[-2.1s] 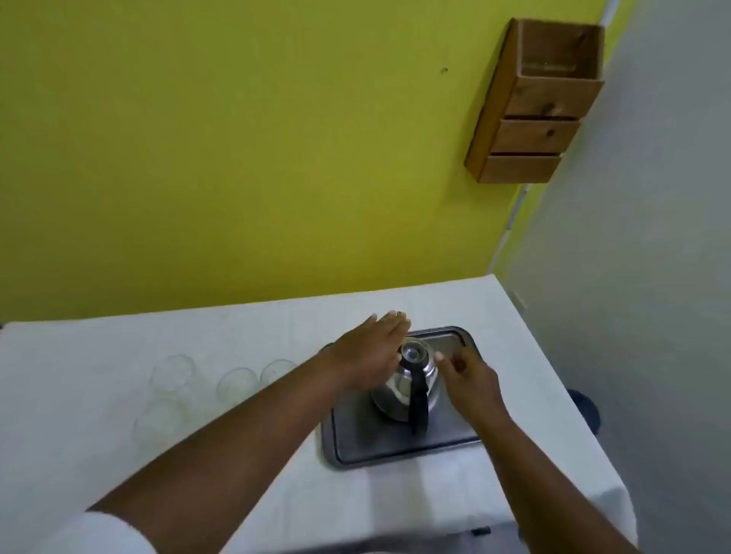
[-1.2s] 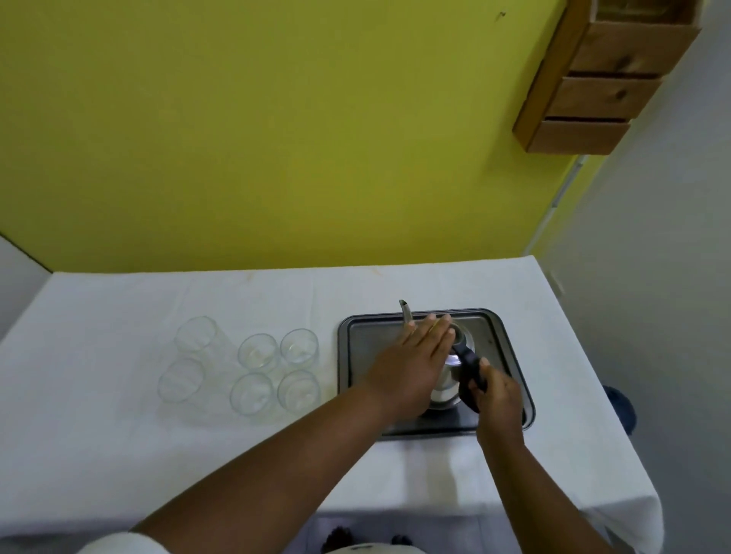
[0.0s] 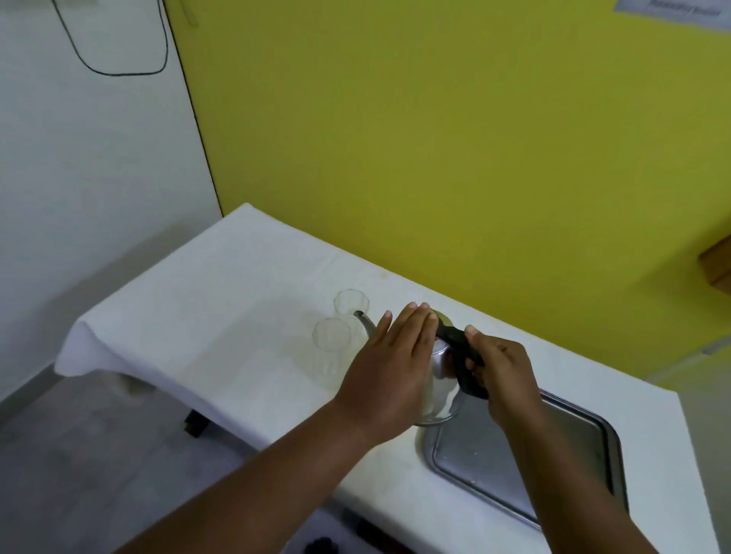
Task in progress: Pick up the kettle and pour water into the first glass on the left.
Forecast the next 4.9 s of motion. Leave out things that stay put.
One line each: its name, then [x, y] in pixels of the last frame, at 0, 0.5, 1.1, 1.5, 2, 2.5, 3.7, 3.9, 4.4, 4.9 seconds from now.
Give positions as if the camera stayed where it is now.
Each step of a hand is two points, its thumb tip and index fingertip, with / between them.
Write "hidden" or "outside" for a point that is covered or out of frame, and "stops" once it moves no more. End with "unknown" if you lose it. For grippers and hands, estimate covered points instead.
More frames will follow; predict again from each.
stainless steel kettle with black handle: [428, 369] [430, 383] [440, 383] [440, 385] [443, 381] stops
left hand: [415, 363]/[429, 317] [409, 380]/[425, 326] [408, 387]/[429, 322] [407, 389]/[428, 322] [411, 386]/[431, 319] stops
right hand: [467, 325]/[468, 367] [469, 334]/[460, 374] [473, 328]/[470, 371] [471, 327]/[470, 370] [473, 323]/[472, 367] [471, 324]/[482, 373] [472, 320]/[486, 369] [471, 321]/[487, 370] [471, 319]/[488, 370] [472, 320]/[482, 368]

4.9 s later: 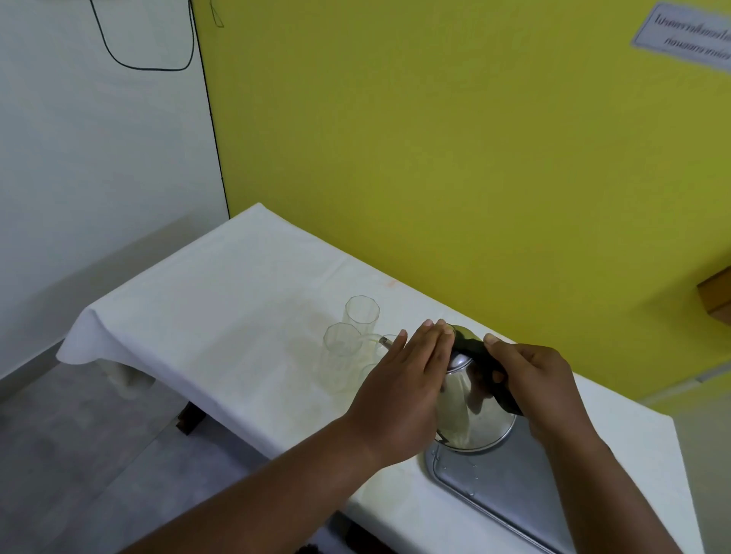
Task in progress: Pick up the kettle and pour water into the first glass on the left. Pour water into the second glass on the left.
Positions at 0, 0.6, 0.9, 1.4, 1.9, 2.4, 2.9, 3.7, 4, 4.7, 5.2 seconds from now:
stainless steel kettle with black handle: [463, 392] [452, 389] [438, 382] [452, 350] [463, 344] [470, 345] [476, 347] [481, 347] stops
left hand: [425, 391]/[448, 329] [425, 389]/[450, 326] [431, 375]/[455, 321] [430, 342]/[445, 289] [432, 337]/[445, 284] [436, 337]/[451, 282] [439, 336]/[454, 285] [442, 341]/[459, 282] stops
right hand: [488, 333]/[495, 381] [491, 336]/[486, 382] [487, 346]/[485, 380] [481, 297]/[486, 335] [481, 287]/[488, 326] [488, 286]/[498, 327] [494, 286]/[503, 328] [497, 283]/[506, 327] stops

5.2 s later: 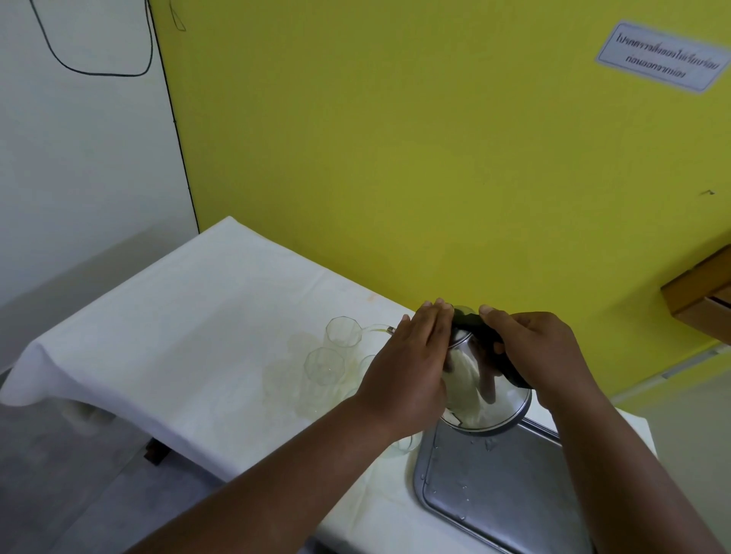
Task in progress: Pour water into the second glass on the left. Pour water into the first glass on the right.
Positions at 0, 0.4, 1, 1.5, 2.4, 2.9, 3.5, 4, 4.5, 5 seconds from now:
stainless steel kettle with black handle: [473, 372] [474, 373] [475, 370] [476, 370] [451, 379] [473, 448] [482, 466] [488, 467] stops
left hand: [428, 370]/[444, 304] [429, 370]/[446, 304] [430, 368]/[447, 302] [431, 365]/[448, 301] [444, 372]/[465, 316] [439, 445]/[460, 384] [440, 470]/[457, 398] [441, 471]/[461, 396] [447, 472]/[464, 398] [445, 472]/[466, 398]
right hand: [484, 303]/[498, 352] [484, 303]/[499, 350] [486, 301]/[501, 347] [486, 300]/[502, 347] [502, 340]/[496, 382] [500, 392]/[488, 444] [493, 402]/[517, 463] [496, 400]/[520, 458] [501, 402]/[524, 462] [500, 400]/[517, 454]

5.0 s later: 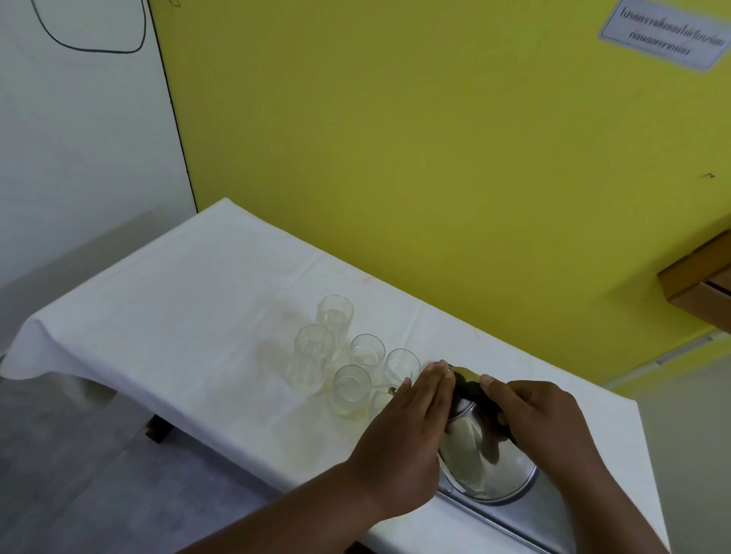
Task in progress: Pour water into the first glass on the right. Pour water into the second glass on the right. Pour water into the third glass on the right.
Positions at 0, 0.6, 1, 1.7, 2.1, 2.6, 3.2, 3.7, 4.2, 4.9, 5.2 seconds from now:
stainless steel kettle with black handle: [474, 439] [460, 423] [467, 393] [474, 390] [476, 390] [479, 391] [483, 390] [472, 393] [506, 414] stops
left hand: [428, 441]/[451, 370] [442, 419]/[469, 359] [437, 383]/[452, 330] [432, 387]/[449, 325] [432, 385]/[450, 325] [434, 386]/[452, 324] [439, 386]/[457, 322] [454, 385]/[480, 329] [473, 405]/[498, 347] [456, 408]/[475, 345] [458, 407]/[477, 343]
right hand: [485, 372]/[499, 424] [509, 382]/[486, 418] [489, 339]/[500, 384] [484, 329]/[498, 376] [485, 329]/[497, 375] [487, 326]/[501, 374] [492, 326]/[504, 372] [515, 347]/[509, 395] [534, 358]/[538, 410] [513, 348]/[532, 398] [515, 346]/[533, 398]

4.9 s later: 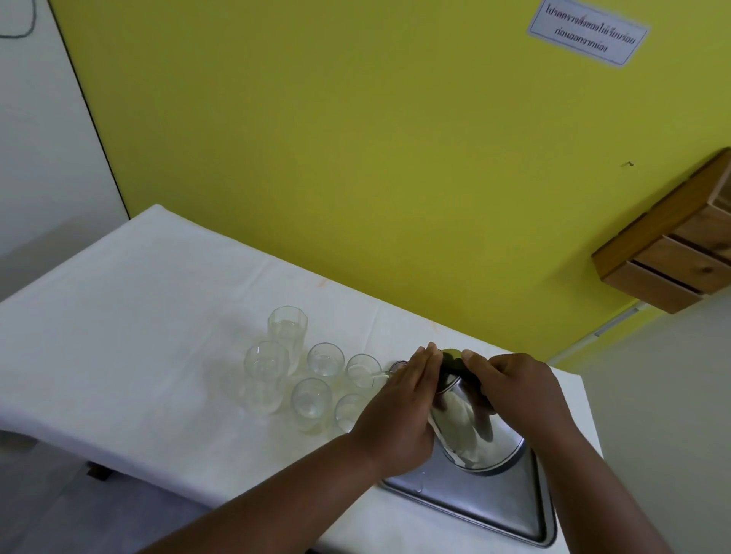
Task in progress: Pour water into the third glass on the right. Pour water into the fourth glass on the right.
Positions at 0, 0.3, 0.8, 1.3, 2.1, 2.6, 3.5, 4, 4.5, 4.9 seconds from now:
stainless steel kettle with black handle: [466, 414] [468, 413] [468, 413] [472, 410] [472, 417] [459, 444] stops
left hand: [417, 415]/[432, 348] [419, 414]/[434, 346] [418, 412]/[434, 345] [421, 410]/[436, 343] [429, 410]/[447, 348] [425, 446]/[451, 380] [412, 469]/[415, 389] [414, 467]/[415, 385] [413, 468]/[411, 385] [409, 468]/[407, 385]
right hand: [469, 348]/[489, 395] [470, 346]/[490, 395] [470, 346]/[490, 394] [472, 342]/[495, 391] [483, 353]/[498, 407] [485, 393]/[482, 445] [446, 381]/[486, 425] [442, 377]/[483, 418] [439, 379]/[486, 415] [436, 378]/[483, 412]

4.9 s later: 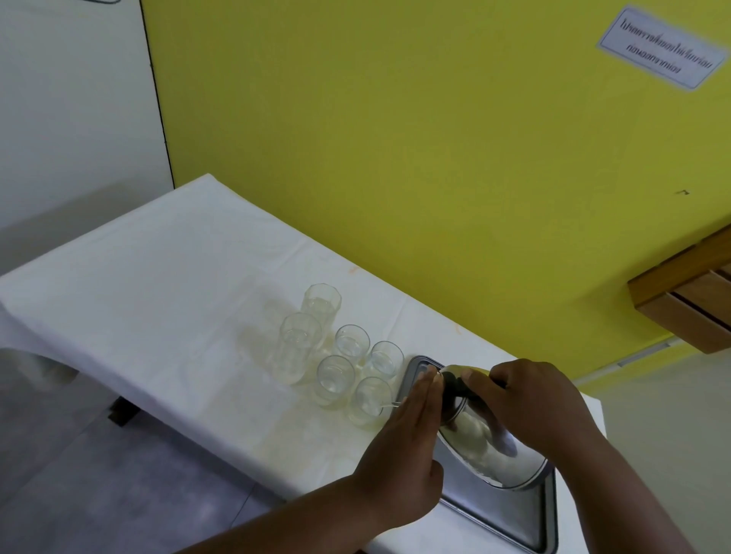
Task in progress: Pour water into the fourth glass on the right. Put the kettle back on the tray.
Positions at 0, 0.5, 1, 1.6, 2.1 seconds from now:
stainless steel kettle with black handle: [482, 430] [482, 441] [473, 482] [511, 440] [507, 439]
left hand: [428, 450]/[437, 372] [436, 451]/[450, 377] [474, 480]/[495, 419] [504, 455]/[543, 414] [491, 450]/[542, 424]
right hand: [467, 369]/[511, 408] [484, 380]/[505, 433] [524, 451]/[501, 491] [501, 479]/[503, 468] [486, 482]/[487, 469]

